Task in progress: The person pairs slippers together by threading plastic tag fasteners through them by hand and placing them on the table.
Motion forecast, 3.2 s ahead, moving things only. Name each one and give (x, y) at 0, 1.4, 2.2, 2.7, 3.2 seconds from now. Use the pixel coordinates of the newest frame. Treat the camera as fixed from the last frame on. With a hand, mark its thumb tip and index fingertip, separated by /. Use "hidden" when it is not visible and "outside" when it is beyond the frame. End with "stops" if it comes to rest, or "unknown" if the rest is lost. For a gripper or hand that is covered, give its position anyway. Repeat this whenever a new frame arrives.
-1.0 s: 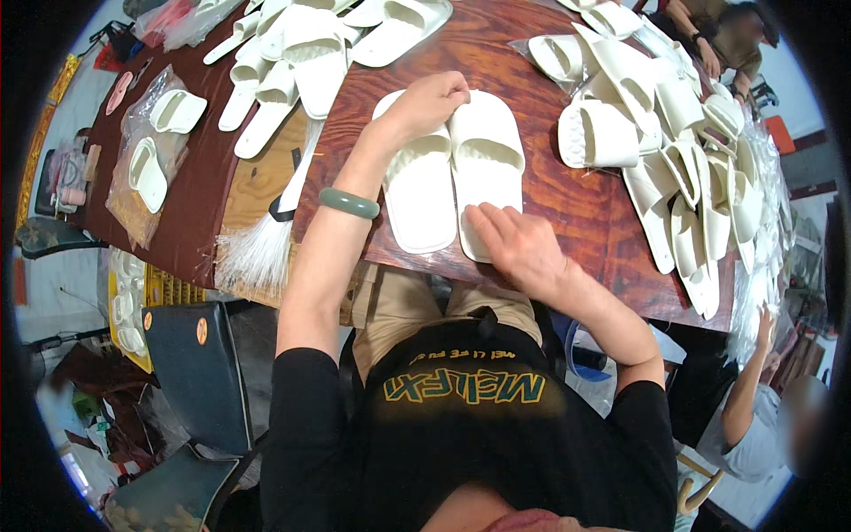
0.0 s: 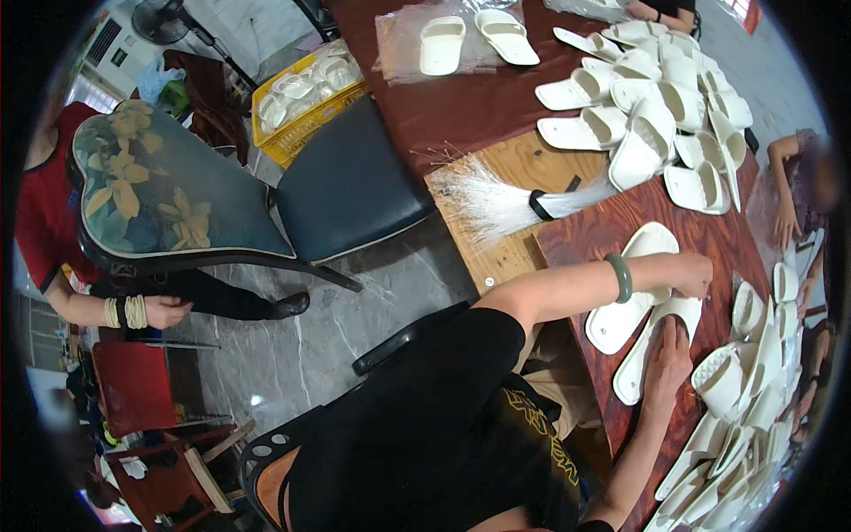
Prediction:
white slide slipper: (657, 346) (650, 319) (652, 326) (651, 323) (648, 316)
left hand: (699, 296)/(697, 293) (685, 248)/(680, 250) (685, 267)/(677, 267) (680, 268)/(675, 267) (673, 259)/(667, 258)
right hand: (667, 327)/(673, 314) (653, 318)/(661, 307) (656, 318)/(661, 310) (653, 311)/(656, 308) (649, 312)/(650, 304)

